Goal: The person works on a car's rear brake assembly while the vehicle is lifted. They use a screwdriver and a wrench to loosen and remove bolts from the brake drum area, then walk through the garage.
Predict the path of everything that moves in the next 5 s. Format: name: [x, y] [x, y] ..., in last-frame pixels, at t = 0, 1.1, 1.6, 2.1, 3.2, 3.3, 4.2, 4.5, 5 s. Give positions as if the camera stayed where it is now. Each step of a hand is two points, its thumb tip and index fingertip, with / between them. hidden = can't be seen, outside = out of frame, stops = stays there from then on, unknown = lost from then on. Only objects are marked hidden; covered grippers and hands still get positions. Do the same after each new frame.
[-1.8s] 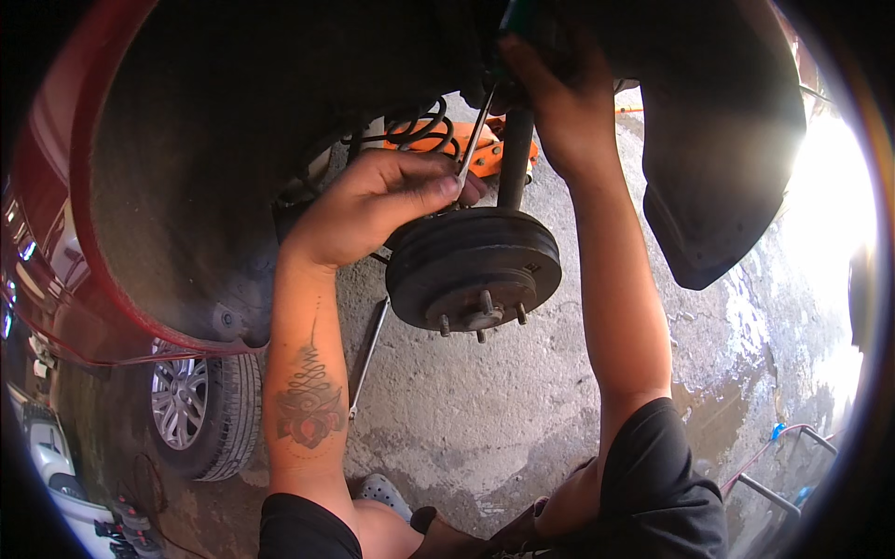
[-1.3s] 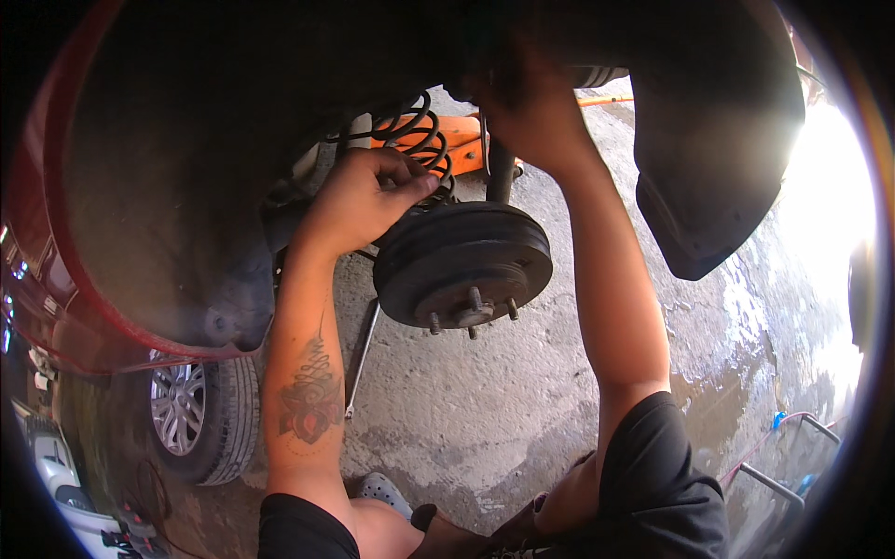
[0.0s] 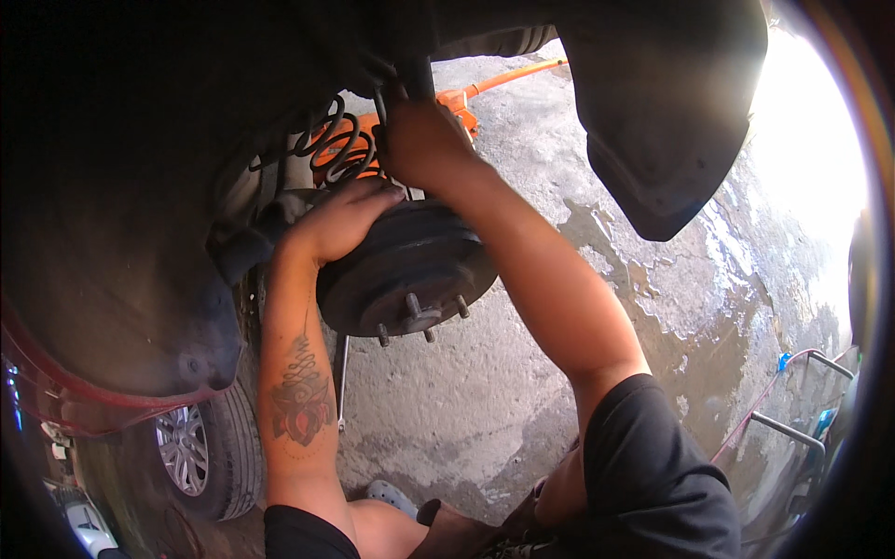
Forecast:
green-handled screwdriver: [382, 119] [385, 115] [385, 130] [375, 132] hidden hidden [387, 139] stops
left hand: [397, 196]/[399, 189] [405, 193]/[403, 189] [401, 200]/[390, 187] [403, 203]/[392, 185] [412, 177]/[404, 179] [414, 177]/[405, 178] [401, 190]/[400, 188] stops
right hand: [392, 139]/[404, 93] [391, 148]/[402, 136] [393, 154]/[400, 149] [376, 164]/[377, 161] [385, 181]/[380, 157] [387, 180]/[381, 156] [385, 181]/[380, 158] [382, 174]/[381, 138] [383, 168]/[379, 123]

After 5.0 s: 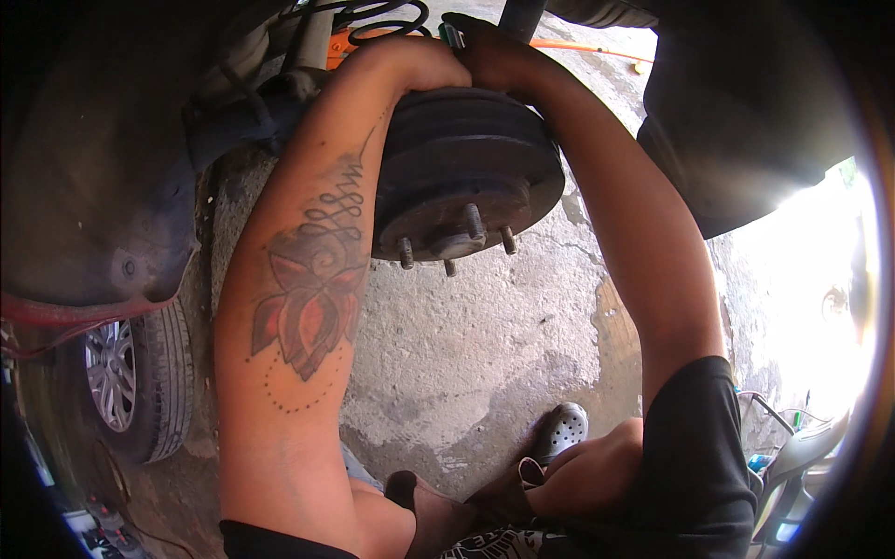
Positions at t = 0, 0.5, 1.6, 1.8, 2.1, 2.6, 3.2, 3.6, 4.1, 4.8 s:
left hand: [459, 98]/[449, 98] [461, 97]/[450, 96] [450, 105]/[433, 98] [449, 105]/[432, 99] [446, 105]/[429, 100] [443, 99]/[431, 96] [444, 101]/[435, 99] [449, 101]/[441, 97] stops
right hand: [433, 69]/[440, 25] [430, 69]/[444, 41] [431, 65]/[444, 26] [429, 59]/[445, 31] [424, 70]/[443, 37] [425, 66]/[453, 28] [434, 57]/[463, 28] [437, 55]/[463, 28] [442, 50]/[468, 26] [425, 67]/[432, 31]

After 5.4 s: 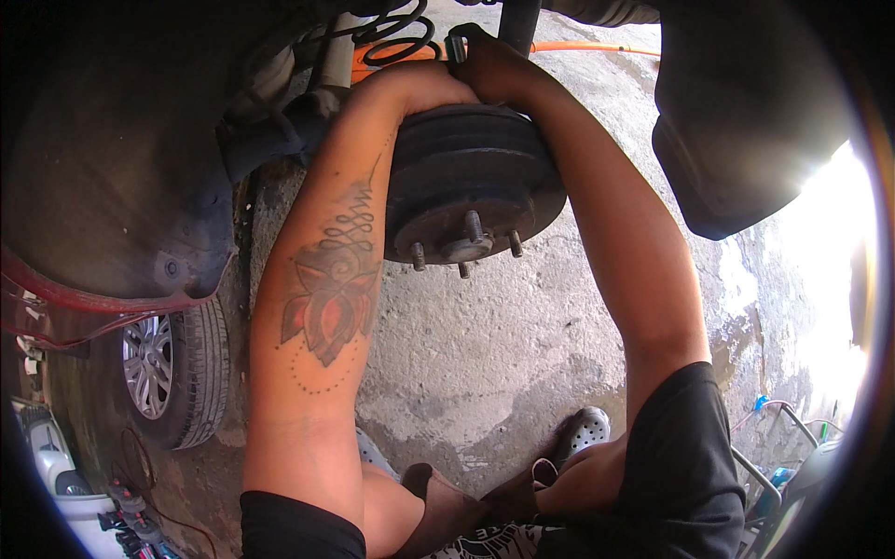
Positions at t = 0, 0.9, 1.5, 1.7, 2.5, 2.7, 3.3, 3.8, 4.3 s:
left hand: [468, 107]/[461, 95] [465, 111]/[463, 105] [459, 112]/[457, 105] [460, 109]/[458, 103] [455, 108]/[446, 108] [449, 109]/[444, 108] [460, 110]/[456, 104] stops

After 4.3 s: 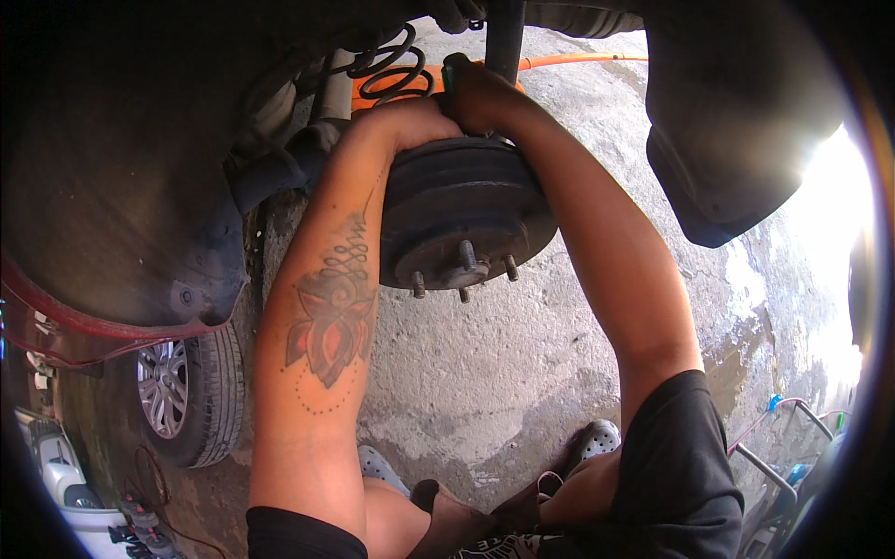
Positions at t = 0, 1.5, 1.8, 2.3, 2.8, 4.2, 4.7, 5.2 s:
right hand: [425, 105]/[455, 72] [428, 107]/[441, 77] [428, 110]/[434, 75] [424, 110]/[437, 74] [430, 105]/[439, 70] [433, 104]/[452, 65] stops

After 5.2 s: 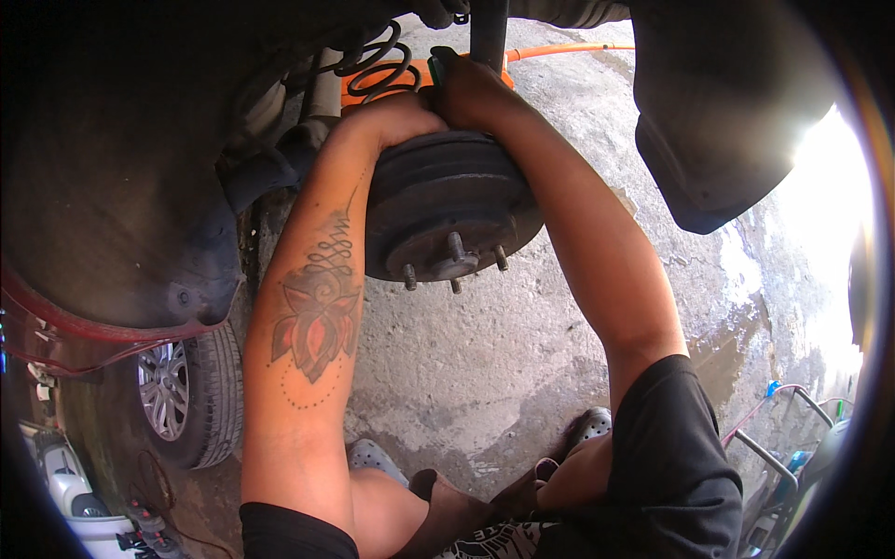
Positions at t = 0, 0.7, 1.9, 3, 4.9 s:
green-handled screwdriver: [436, 73] [436, 73] [436, 84] hidden [556, 198]
left hand: [436, 135]/[434, 125] [434, 135]/[433, 128] [432, 133]/[430, 129] [377, 145]/[371, 139] [411, 207]/[377, 145]
right hand: [419, 98]/[433, 55] [421, 94]/[437, 57] [416, 107]/[439, 67] outside [576, 165]/[562, 165]

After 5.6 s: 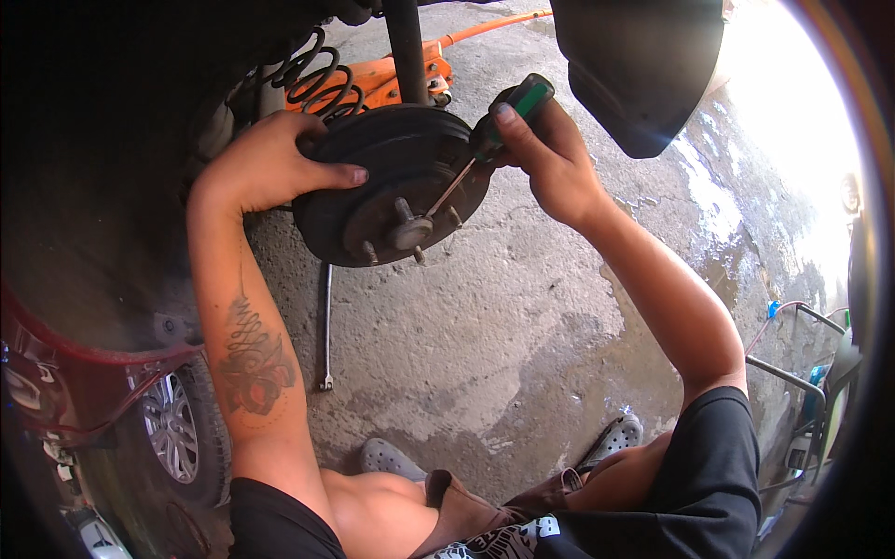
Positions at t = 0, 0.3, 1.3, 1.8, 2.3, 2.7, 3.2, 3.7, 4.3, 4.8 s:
green-handled screwdriver: [487, 143] [497, 160] [568, 91] [492, 111] [457, 124] [447, 125] [447, 125] [455, 116] [461, 131] [469, 132]
long steel breaker bar wrench: [327, 324] [332, 322] [340, 317] [454, 314] [572, 240] [568, 109] [579, 58] [474, 122] [582, 60] [555, 87]
left hand: [353, 185]/[314, 140] [480, 121]/[458, 91] [445, 283]/[426, 268] [525, 132]/[488, 130] [485, 127]/[470, 137] [475, 127]/[468, 130] [476, 129]/[469, 127] [475, 132]/[456, 121] [485, 137]/[478, 135] [490, 142]/[478, 139]
right hand: [501, 112]/[494, 116] [526, 127]/[513, 126] [343, 403]/[353, 402] [492, 332]/[501, 331] [623, 298]/[619, 292] [661, 207]/[643, 148] [663, 192]/[652, 124] [609, 206]/[587, 146] [642, 160]/[631, 105] [655, 168]/[634, 121]

